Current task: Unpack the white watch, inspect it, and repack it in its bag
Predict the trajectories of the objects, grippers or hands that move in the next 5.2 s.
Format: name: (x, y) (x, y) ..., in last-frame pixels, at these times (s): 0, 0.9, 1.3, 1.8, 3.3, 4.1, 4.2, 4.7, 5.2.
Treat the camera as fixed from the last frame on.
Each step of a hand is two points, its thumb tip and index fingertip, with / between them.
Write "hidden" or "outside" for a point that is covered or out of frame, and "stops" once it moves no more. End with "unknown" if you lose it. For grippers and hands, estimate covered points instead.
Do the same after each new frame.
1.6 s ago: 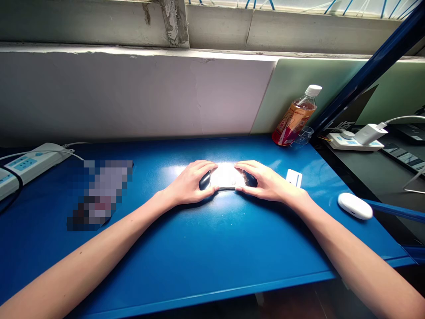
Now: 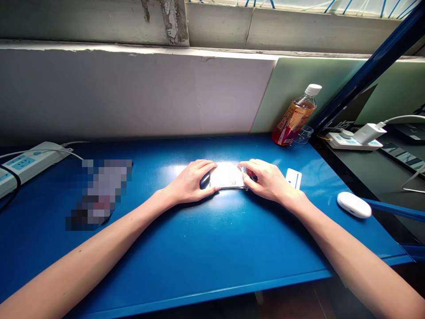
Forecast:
right hand: (244, 175)/(237, 168) (249, 173)/(240, 166) (246, 172)/(242, 173) (244, 176)/(239, 174) (243, 181)/(239, 163) (239, 184)/(235, 170) (239, 183)/(234, 170) (243, 184)/(241, 174) (246, 177)/(243, 177)

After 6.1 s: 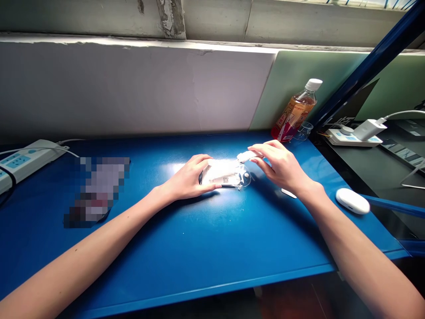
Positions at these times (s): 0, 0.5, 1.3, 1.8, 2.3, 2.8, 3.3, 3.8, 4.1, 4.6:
white wristwatch: (250, 156) (245, 162) (243, 156) (229, 146) (228, 148) stops
clear plastic bag with white label: (224, 174) (218, 167) stops
left hand: (220, 188)/(218, 165) (226, 196)/(224, 153) (243, 175)/(245, 190) (240, 165)/(250, 183) (239, 167)/(250, 181) (234, 170)/(248, 180) (235, 169)/(248, 180) (234, 167)/(248, 181) (236, 166)/(246, 180) (231, 168)/(246, 180)
right hand: (253, 159)/(246, 151) (247, 165)/(243, 159) (239, 156)/(229, 155) (225, 122)/(205, 131) (223, 129)/(205, 133) (226, 129)/(204, 138) (223, 135)/(205, 140) (225, 131)/(205, 139) (225, 129)/(204, 140) (227, 127)/(205, 138)

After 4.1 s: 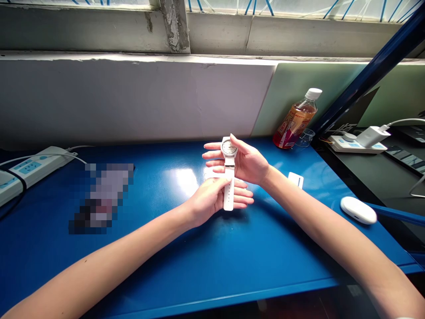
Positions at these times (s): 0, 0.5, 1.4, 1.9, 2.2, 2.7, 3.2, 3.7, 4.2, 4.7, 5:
white wristwatch: (229, 158) (229, 158) (232, 152) (233, 157) (233, 157) (232, 160) (232, 160) (232, 160) (229, 157) (244, 140) (238, 145)
left hand: (238, 174)/(249, 187) (233, 176)/(248, 187) (241, 175)/(243, 178) (243, 180)/(253, 187) (245, 182)/(250, 184) (245, 185)/(252, 190) (245, 185)/(253, 190) (245, 185)/(252, 190) (242, 181)/(247, 187) (231, 168)/(236, 178) (237, 172)/(241, 170)
right hand: (228, 136)/(207, 147) (229, 135)/(208, 146) (231, 126)/(217, 140) (225, 141)/(213, 141) (226, 142)/(213, 141) (222, 152)/(206, 147) (224, 145)/(208, 150) (224, 145)/(208, 150) (234, 132)/(210, 143) (246, 115)/(244, 121) (238, 124)/(231, 127)

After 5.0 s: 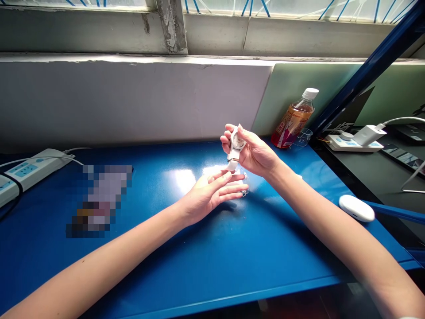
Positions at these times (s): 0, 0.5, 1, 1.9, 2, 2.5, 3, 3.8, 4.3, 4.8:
white wristwatch: (236, 145) (227, 161) (235, 173) (229, 170) (229, 169) (224, 160) (234, 178) (236, 175) (241, 176) (240, 178)
left hand: (236, 172)/(240, 170) (241, 176)/(243, 178) (248, 185)/(251, 195) (239, 182)/(247, 189) (239, 182)/(247, 192) (233, 173)/(237, 178) (225, 186)/(223, 191) (227, 197)/(228, 179) stops
right hand: (236, 124)/(230, 127) (221, 147)/(209, 151) (226, 138)/(203, 151) (233, 127)/(204, 140) (232, 127)/(204, 141) (233, 135)/(219, 139) (249, 170)/(236, 170) (249, 172)/(244, 170) (257, 170)/(252, 170) (253, 174)/(248, 171)

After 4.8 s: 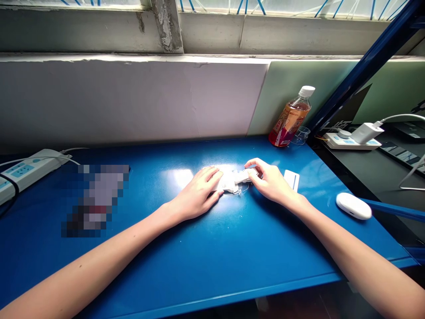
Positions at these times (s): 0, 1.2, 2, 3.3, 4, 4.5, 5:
right hand: (250, 173)/(245, 170) (247, 180)/(240, 179) (244, 183)/(238, 180) (241, 187)/(233, 184) (247, 177)/(242, 177) (238, 191)/(233, 180) (236, 189)/(230, 188)

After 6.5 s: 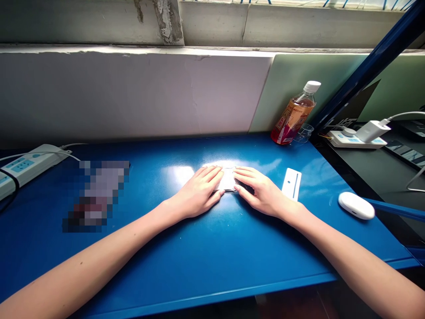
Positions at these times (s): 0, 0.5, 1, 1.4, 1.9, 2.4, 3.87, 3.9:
right hand: (235, 188)/(230, 183) (234, 191)/(229, 182) (236, 189)/(232, 182) (233, 194)/(229, 179) (230, 197)/(229, 180) (225, 204)/(229, 178) (244, 175)/(237, 174) (245, 174)/(238, 173)

